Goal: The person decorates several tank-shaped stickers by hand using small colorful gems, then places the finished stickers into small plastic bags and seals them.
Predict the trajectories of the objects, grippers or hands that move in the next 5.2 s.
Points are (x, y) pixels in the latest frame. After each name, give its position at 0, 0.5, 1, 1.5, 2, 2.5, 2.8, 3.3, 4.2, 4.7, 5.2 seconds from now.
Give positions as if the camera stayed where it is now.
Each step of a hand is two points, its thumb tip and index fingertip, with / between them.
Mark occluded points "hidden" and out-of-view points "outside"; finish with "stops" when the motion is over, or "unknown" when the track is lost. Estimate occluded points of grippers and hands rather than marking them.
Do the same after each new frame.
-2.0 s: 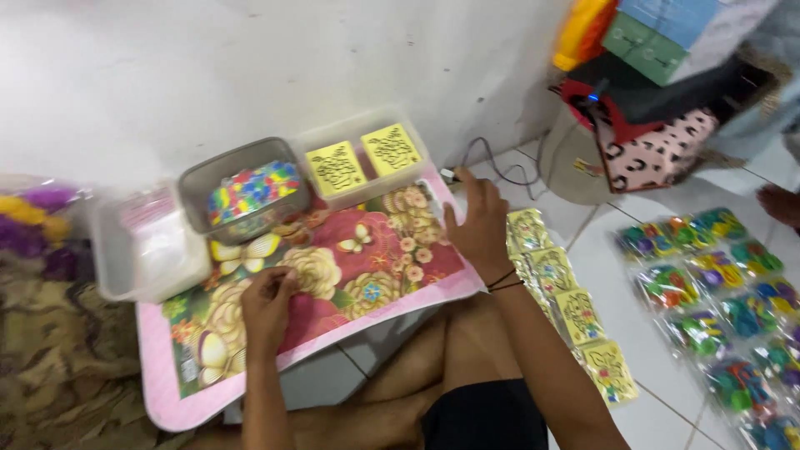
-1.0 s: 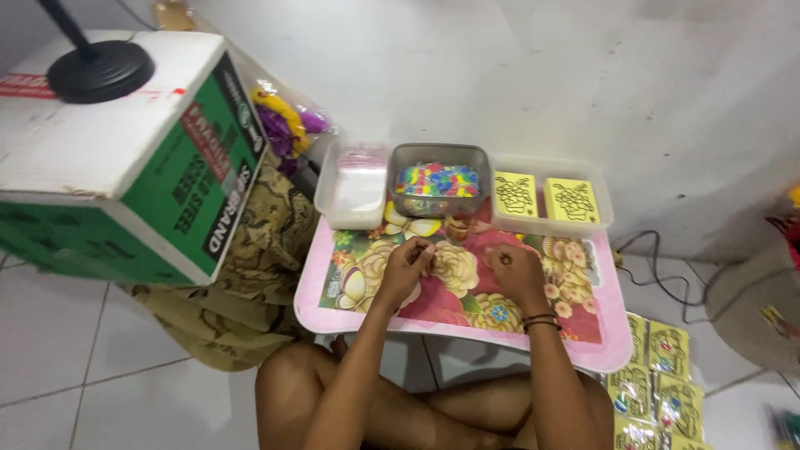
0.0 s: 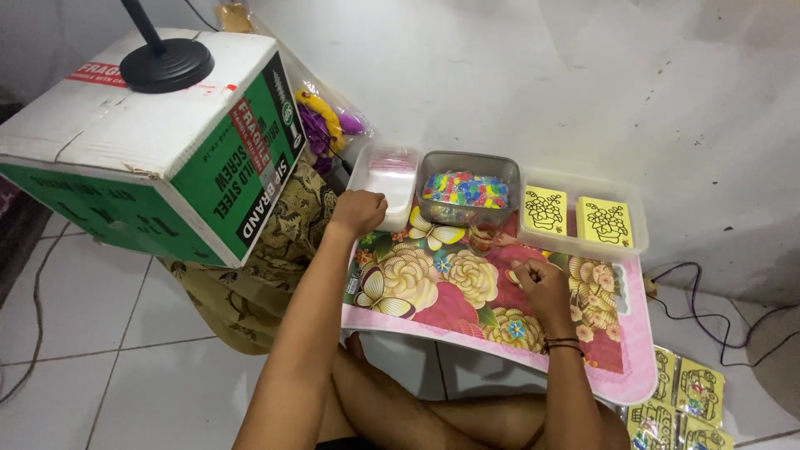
clear plastic bag: (389, 185) (389, 183) (390, 170) (475, 236) (493, 267) (498, 269) (489, 268) (494, 265) (504, 266) stops
left hand: (383, 199)/(382, 199) (384, 197)/(381, 205) (396, 184)/(393, 173) (449, 224)/(452, 229) (455, 250)/(469, 255) (472, 271)/(478, 272) (466, 264)/(470, 266) (467, 263)/(469, 273) (480, 275)/(477, 281) (477, 267)/(474, 278) (476, 265)/(476, 280)
right hand: (515, 266)/(526, 290) (519, 264)/(527, 290) (522, 267)/(527, 288) (523, 265)/(511, 263) (532, 270)/(516, 273) (529, 265)/(526, 272) (519, 275)/(518, 274) (524, 271)/(524, 268) (539, 261)/(534, 273) (539, 266)/(544, 261) (533, 273)/(550, 267)

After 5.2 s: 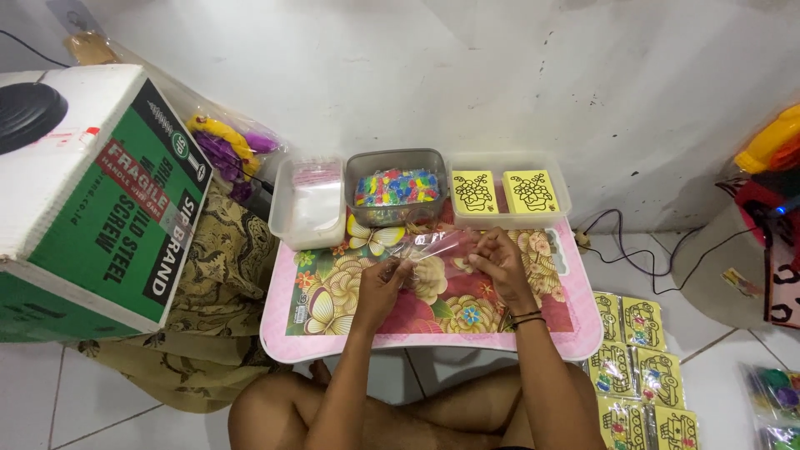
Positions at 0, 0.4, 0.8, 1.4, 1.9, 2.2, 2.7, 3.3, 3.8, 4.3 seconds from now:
left hand: (412, 263)/(416, 277) (415, 267)/(420, 275) (417, 275)/(429, 268) (382, 258)/(396, 235) (416, 272)/(422, 280) (415, 267)/(421, 273) (413, 266)/(419, 273) (407, 264)/(411, 267) (405, 262)/(410, 266) (402, 259)/(410, 268)
right hand: (468, 257)/(482, 248) (464, 260)/(457, 254) (466, 264)/(455, 248) (473, 261)/(469, 260) (492, 250)/(461, 257) (470, 251)/(463, 262) (481, 240)/(468, 256) (496, 231)/(474, 243) (495, 229)/(478, 235) (485, 202)/(498, 204)

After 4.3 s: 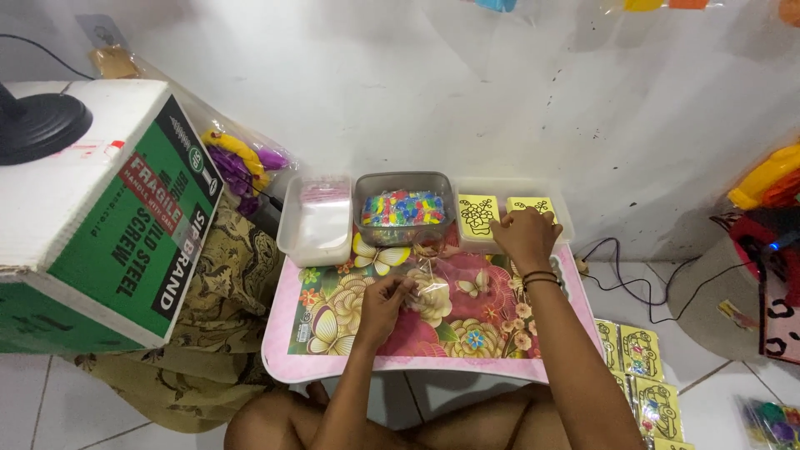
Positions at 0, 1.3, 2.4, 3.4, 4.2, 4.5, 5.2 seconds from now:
yellow flower picture card: (478, 215) (483, 209) (502, 249) (502, 258) (496, 260) (489, 263) (472, 269)
right hand: (490, 226)/(503, 228) (496, 221)/(504, 221) (490, 260)/(541, 238) (501, 273)/(542, 255) (501, 271)/(533, 259) (500, 270)/(528, 258) (496, 272)/(510, 266)

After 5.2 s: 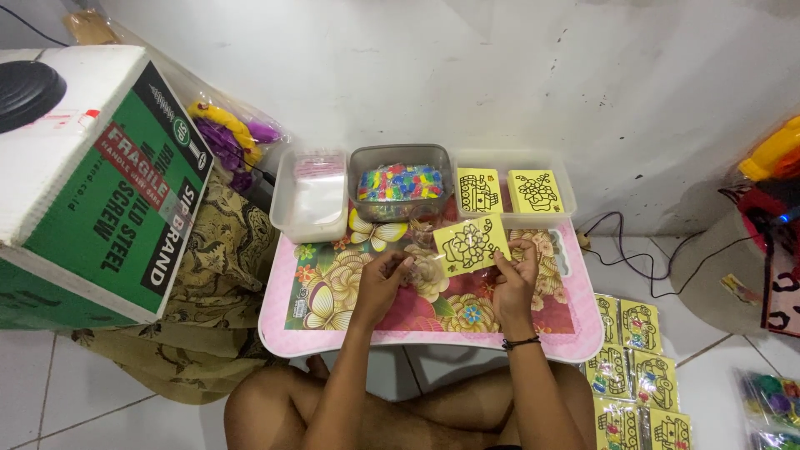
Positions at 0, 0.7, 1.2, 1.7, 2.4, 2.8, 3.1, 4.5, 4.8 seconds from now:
clear plastic bag: (444, 249) (446, 251) (446, 252) (441, 253) (434, 252) (433, 255) (429, 256) (386, 228) (370, 223)
yellow flower picture card: (471, 244) (451, 250) (449, 252) (439, 252) (424, 254) (419, 257) (414, 258) (373, 239) (360, 234)
left hand: (410, 260)/(415, 260) (413, 265)/(416, 261) (412, 264)/(414, 258) (411, 263)/(412, 258) (411, 265)/(405, 246) (411, 265)/(406, 247) (411, 267)/(406, 254) (371, 244)/(368, 243) (358, 242)/(357, 238)
right hand: (496, 247)/(511, 241) (483, 253)/(493, 254) (472, 253)/(483, 247) (470, 251)/(475, 250) (455, 264)/(456, 252) (453, 265)/(452, 254) (450, 264)/(446, 253) (447, 194)/(441, 188) (426, 182)/(424, 178)

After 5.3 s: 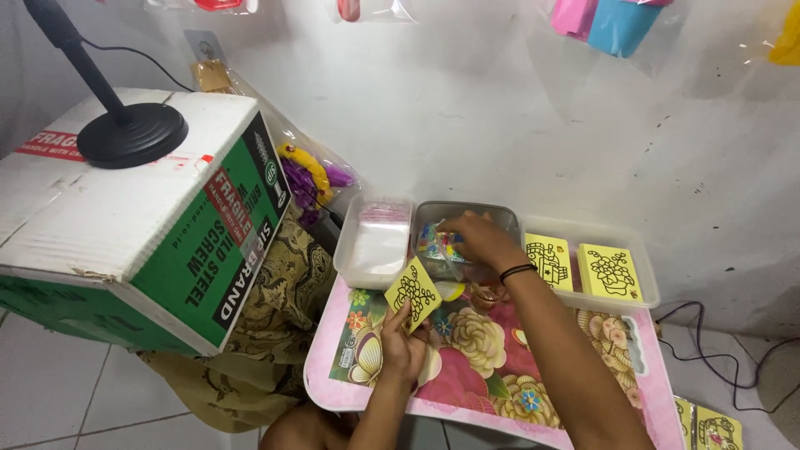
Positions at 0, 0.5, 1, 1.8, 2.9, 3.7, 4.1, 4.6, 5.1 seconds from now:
clear plastic bag: (420, 285) (421, 285) (453, 298) (482, 326) (488, 341) (492, 354) (496, 358) (496, 364) (496, 368)
yellow flower picture card: (412, 295) (414, 296) (438, 304) (465, 328) (471, 341) (475, 353) (479, 356) (481, 364) (482, 366)
small packet of colorful gems: hidden (441, 233) (497, 258) (520, 324) (503, 328) (485, 337) (483, 338) (475, 341) (472, 343)
left hand: (405, 303)/(410, 292) (406, 303)/(410, 291) (432, 307)/(428, 297) (458, 331)/(454, 317) (467, 344)/(464, 333) (467, 347)/(467, 341) (471, 352)/(469, 347) (470, 358)/(469, 357) (472, 360)/(470, 359)
right hand: (460, 249)/(441, 231) (456, 246)/(449, 246) (522, 262)/(520, 241) (535, 327)/(530, 309) (501, 338)/(522, 309) (496, 349)/(504, 346) (496, 352)/(503, 348) (490, 355)/(502, 354) (489, 350)/(501, 353)

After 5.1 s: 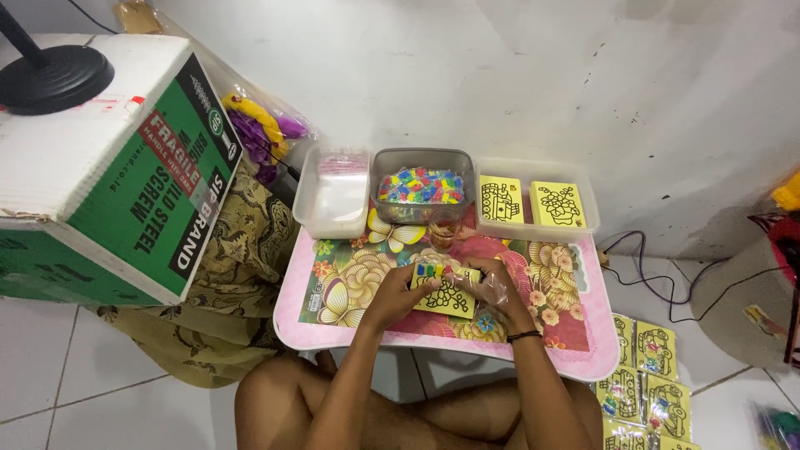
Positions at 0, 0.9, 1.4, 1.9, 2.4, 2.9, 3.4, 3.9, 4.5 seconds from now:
clear plastic bag: (458, 290) (441, 271) (409, 239) (411, 239) (412, 239) (415, 242) (432, 249) stops
yellow flower picture card: (445, 290) (426, 273) (397, 245) (398, 245) (400, 246) (401, 248) (416, 254) stops
small packet of colorful gems: (435, 270) (408, 255) (379, 237) (381, 237) (382, 237) (382, 239) (398, 241) stops
thin small wooden stick: hidden hidden hidden hidden hidden (454, 223) (490, 257) (502, 244) (506, 241)
left hand: (435, 285)/(434, 285) (416, 266)/(416, 264) (385, 246)/(387, 239) (386, 245)/(388, 240) (388, 245)/(389, 238) (386, 247)/(389, 241) (400, 252)/(401, 244) stops
right hand: (451, 274)/(462, 277) (465, 268)/(460, 254) (464, 242)/(457, 219) (446, 243)/(442, 231) (452, 239)/(448, 231) (467, 229)/(460, 222) (489, 259)/(488, 257) (502, 246)/(500, 249) (507, 240)/(503, 243)

